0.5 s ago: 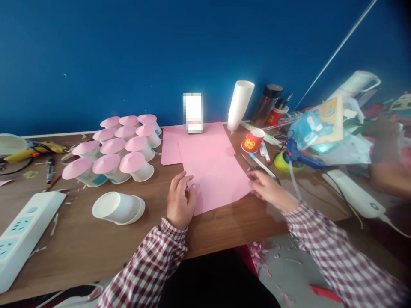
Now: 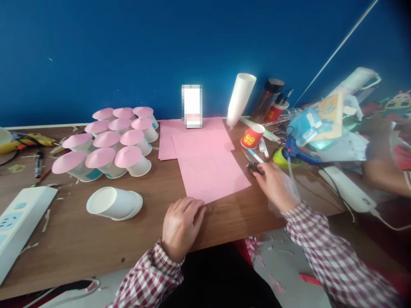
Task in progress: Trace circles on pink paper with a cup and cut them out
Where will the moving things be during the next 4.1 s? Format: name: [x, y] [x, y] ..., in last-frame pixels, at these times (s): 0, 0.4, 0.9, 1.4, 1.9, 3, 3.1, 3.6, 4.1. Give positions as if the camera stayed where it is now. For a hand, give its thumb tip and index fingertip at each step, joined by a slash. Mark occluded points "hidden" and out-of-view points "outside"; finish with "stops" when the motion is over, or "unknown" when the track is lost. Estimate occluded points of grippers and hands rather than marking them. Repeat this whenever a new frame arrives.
black-handled scissors: [252, 165] [253, 168] [233, 201] [244, 212] [246, 226] [241, 216] [240, 216] [238, 212] [238, 212]
left hand: [203, 208]/[204, 204] [200, 209]/[203, 207] [200, 207]/[204, 210] [202, 200]/[206, 195] [206, 200]/[207, 199] [206, 203]/[208, 203] [206, 203]/[208, 203] [207, 203]/[208, 204] [215, 200]/[216, 197]
right hand: [257, 174]/[257, 169] [259, 174]/[257, 166] [242, 199]/[235, 199] [243, 214]/[236, 201] [246, 232]/[238, 224] [239, 210]/[234, 215] [239, 210]/[234, 216] [235, 209]/[238, 219] [234, 212]/[239, 220]

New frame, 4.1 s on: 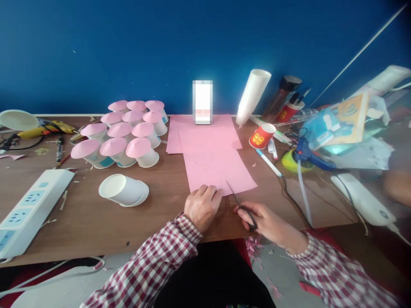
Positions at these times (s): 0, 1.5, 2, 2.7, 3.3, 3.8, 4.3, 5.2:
black-handled scissors: [241, 208] [241, 204] [241, 201] [239, 197] [237, 195] [237, 194] [236, 190] [234, 187]
left hand: [218, 197]/[219, 194] [222, 201]/[222, 200] [222, 202]/[224, 198] [220, 202]/[224, 197] [222, 203]/[223, 202] [221, 204]/[224, 201] [224, 208]/[228, 204] [222, 207]/[227, 204]
right hand: [237, 210]/[241, 219] [236, 205]/[238, 216] [237, 198]/[235, 208] [235, 196]/[237, 208] [233, 194]/[239, 207] [235, 191]/[239, 206] [232, 188]/[236, 200] [232, 190]/[239, 201]

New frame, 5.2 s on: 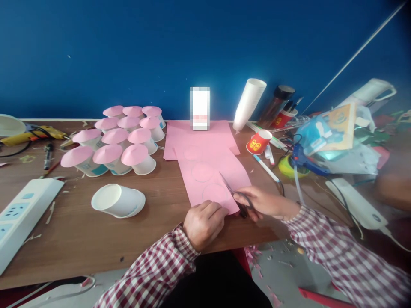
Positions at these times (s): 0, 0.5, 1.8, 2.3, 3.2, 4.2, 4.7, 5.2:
left hand: [223, 216]/[228, 212] [225, 218]/[229, 214] [226, 223]/[230, 218] stops
right hand: [233, 198]/[239, 209] [229, 198]/[236, 206] [228, 194]/[236, 203] [225, 194]/[237, 203] [224, 194]/[236, 204] [225, 195]/[239, 204] [225, 190]/[236, 202] [224, 192]/[234, 202]

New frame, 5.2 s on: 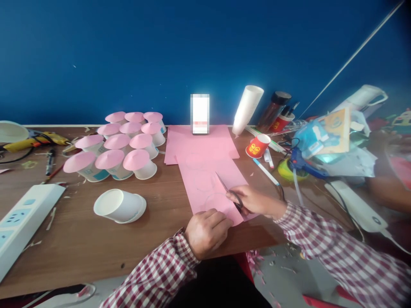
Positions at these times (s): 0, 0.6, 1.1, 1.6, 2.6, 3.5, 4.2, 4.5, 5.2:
black-handled scissors: [231, 193] [231, 194] [232, 195] [233, 196] [228, 189] [227, 186] [223, 179] [223, 180] [221, 174]
left hand: [226, 228]/[232, 224] [224, 225]/[231, 221] [221, 223]/[230, 218] [220, 221]/[229, 217] [226, 231]/[233, 227] [227, 230]/[233, 227] [228, 233]/[237, 230] stops
right hand: [224, 196]/[235, 206] [227, 196]/[235, 205] [229, 196]/[237, 210] [231, 196]/[239, 211] [224, 189]/[233, 200] [223, 187]/[233, 197] [219, 180]/[231, 188] [218, 180]/[230, 189] [216, 174]/[228, 184]

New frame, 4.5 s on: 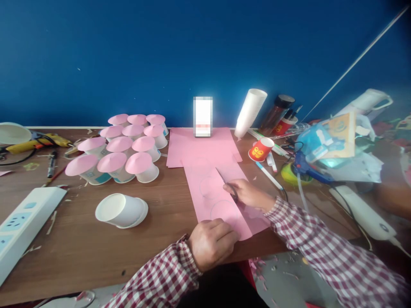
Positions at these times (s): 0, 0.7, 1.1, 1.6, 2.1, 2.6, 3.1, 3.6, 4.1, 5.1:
pink paper with traced circles: [220, 191] [221, 192] [222, 193] [223, 194] [224, 196] [223, 196] [220, 196] [210, 193] [196, 192] [203, 191]
black-handled scissors: [227, 185] [224, 178] [225, 179] [227, 176] [226, 172] [226, 172] [226, 167] [259, 186] [262, 242] [238, 175]
left hand: [233, 240]/[240, 236] [233, 241]/[241, 238] [235, 242]/[241, 239] [238, 250]/[242, 245] [240, 250]/[243, 246] [239, 250]/[241, 246] [239, 250]/[240, 246] [217, 241]/[222, 238] [197, 244]/[201, 228] [177, 197]/[181, 185]
right hand: [222, 185]/[233, 194] [220, 178]/[231, 189] [221, 180]/[230, 191] [223, 176]/[234, 188] [221, 171]/[232, 182] [222, 171]/[232, 180] [220, 169]/[233, 177] [252, 188]/[252, 187] [281, 246]/[260, 230] [234, 183]/[233, 176]

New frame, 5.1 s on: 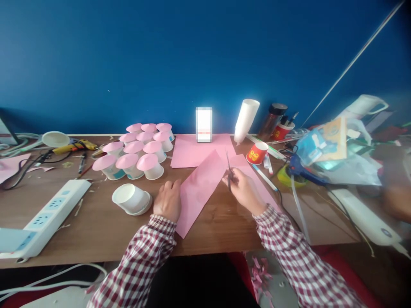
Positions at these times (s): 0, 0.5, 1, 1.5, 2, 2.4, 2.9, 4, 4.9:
pink paper with traced circles: [200, 188] [207, 186] [212, 185] [216, 180] [219, 175] [221, 167] [200, 159] [188, 149] [194, 151]
black-handled scissors: [230, 174] [257, 168] [260, 165] [262, 168] [266, 156] [265, 147] [249, 148] [216, 174] [217, 171]
left hand: [177, 191]/[181, 182] [184, 180]/[192, 176] [186, 178]/[194, 175] [212, 208]/[214, 201] [210, 199]/[214, 196] [206, 188]/[205, 187] [200, 171]/[199, 173] [189, 159]/[189, 159] [193, 162]/[193, 162]
right hand: [226, 180]/[226, 175] [249, 170]/[249, 159] [253, 173]/[253, 162] [252, 172]/[256, 165] [253, 162]/[258, 155] [252, 155]/[255, 145] [246, 155]/[247, 146] [211, 179]/[211, 176] [211, 175]/[212, 174]

